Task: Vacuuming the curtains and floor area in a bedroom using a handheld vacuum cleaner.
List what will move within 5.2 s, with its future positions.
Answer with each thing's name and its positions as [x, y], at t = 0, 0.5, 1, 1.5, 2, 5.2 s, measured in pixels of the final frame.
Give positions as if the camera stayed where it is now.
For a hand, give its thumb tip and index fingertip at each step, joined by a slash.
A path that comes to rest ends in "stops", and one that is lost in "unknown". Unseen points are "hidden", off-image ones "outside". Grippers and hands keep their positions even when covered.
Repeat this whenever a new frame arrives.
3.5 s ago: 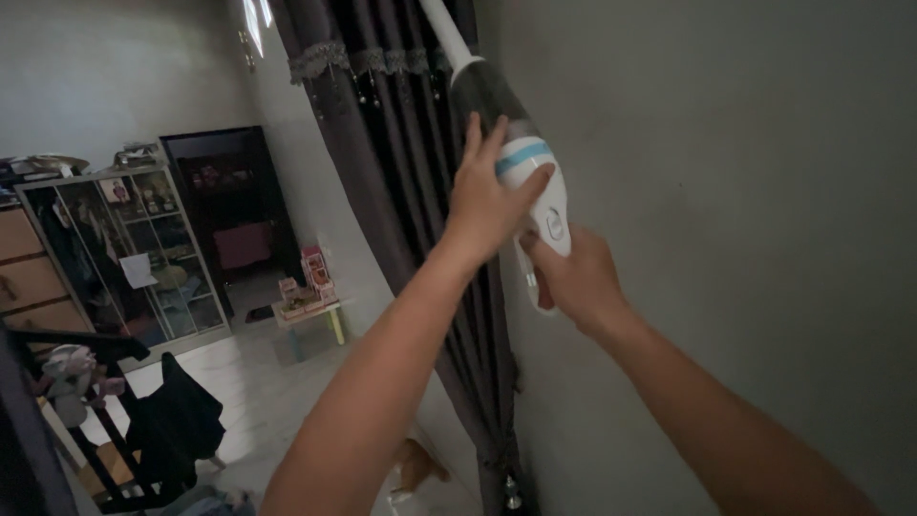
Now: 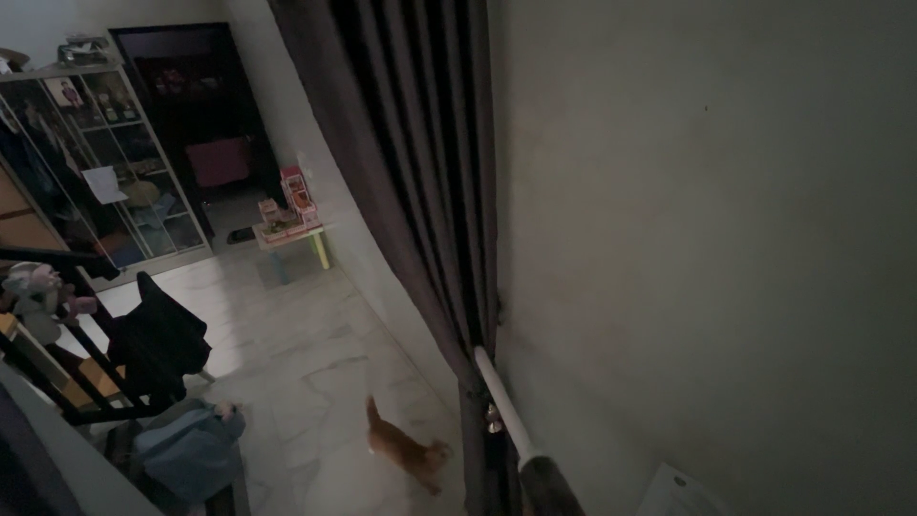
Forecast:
white handheld vacuum cleaner: hidden hidden [640, 230] outside outside hidden

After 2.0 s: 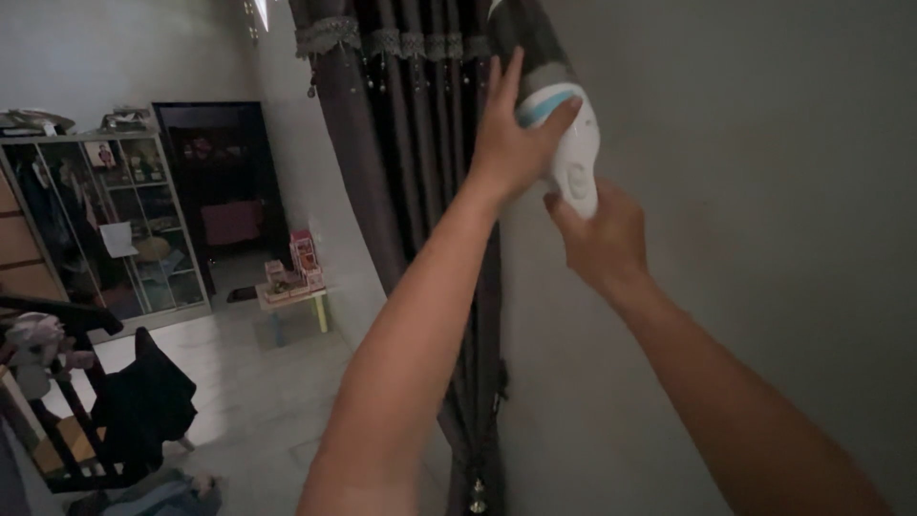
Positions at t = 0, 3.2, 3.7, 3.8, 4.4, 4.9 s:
white handheld vacuum cleaner: [536, 52] hidden [428, 478] [409, 470] outside outside

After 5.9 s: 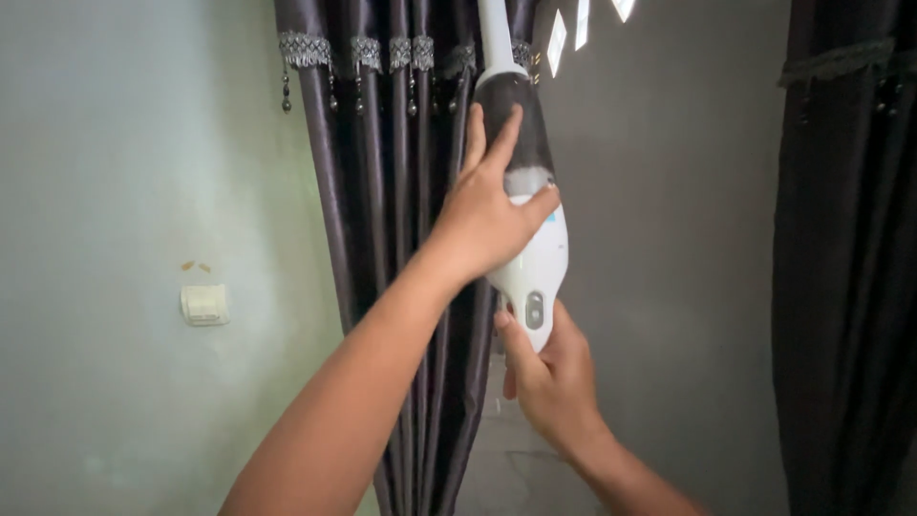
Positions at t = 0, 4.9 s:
white handheld vacuum cleaner: [520, 143] outside
left hand: [554, 193]/[515, 102] outside

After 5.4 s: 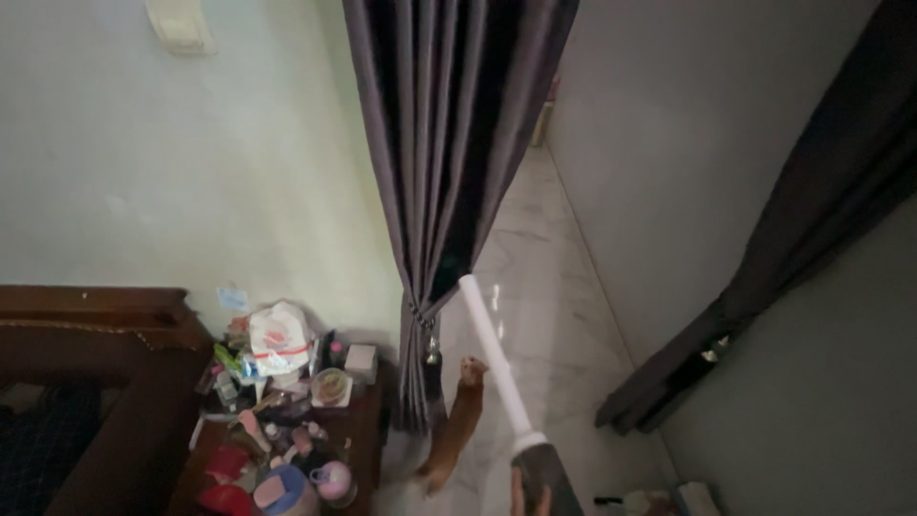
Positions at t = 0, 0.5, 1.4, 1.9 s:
white handheld vacuum cleaner: [570, 400] [672, 197] outside outside

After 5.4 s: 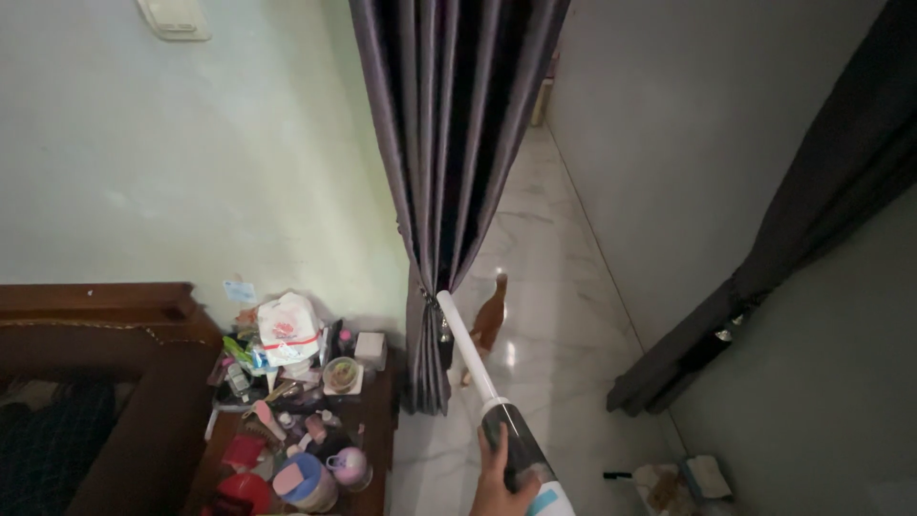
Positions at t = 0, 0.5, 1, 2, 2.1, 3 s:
white handheld vacuum cleaner: [520, 453] [546, 463] [622, 137] outside outside [532, 88]
left hand: [538, 477]/[501, 421] [561, 478]/[535, 434] [666, 241]/[586, 73] outside outside [579, 134]/[508, 17]

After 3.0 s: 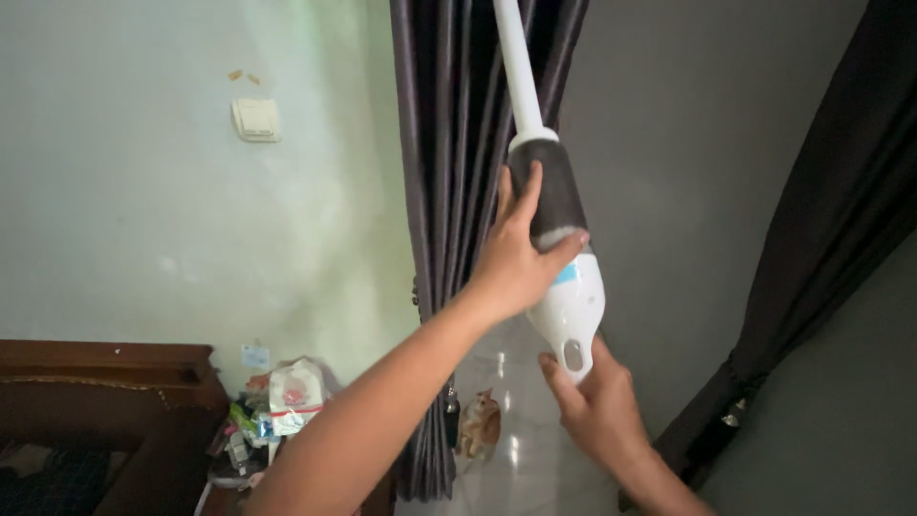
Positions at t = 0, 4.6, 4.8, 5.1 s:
white handheld vacuum cleaner: [550, 204] [558, 374] [564, 312] [559, 174]
left hand: [587, 239]/[532, 156] [591, 425]/[549, 352] [598, 357]/[556, 281] [591, 220]/[545, 144]

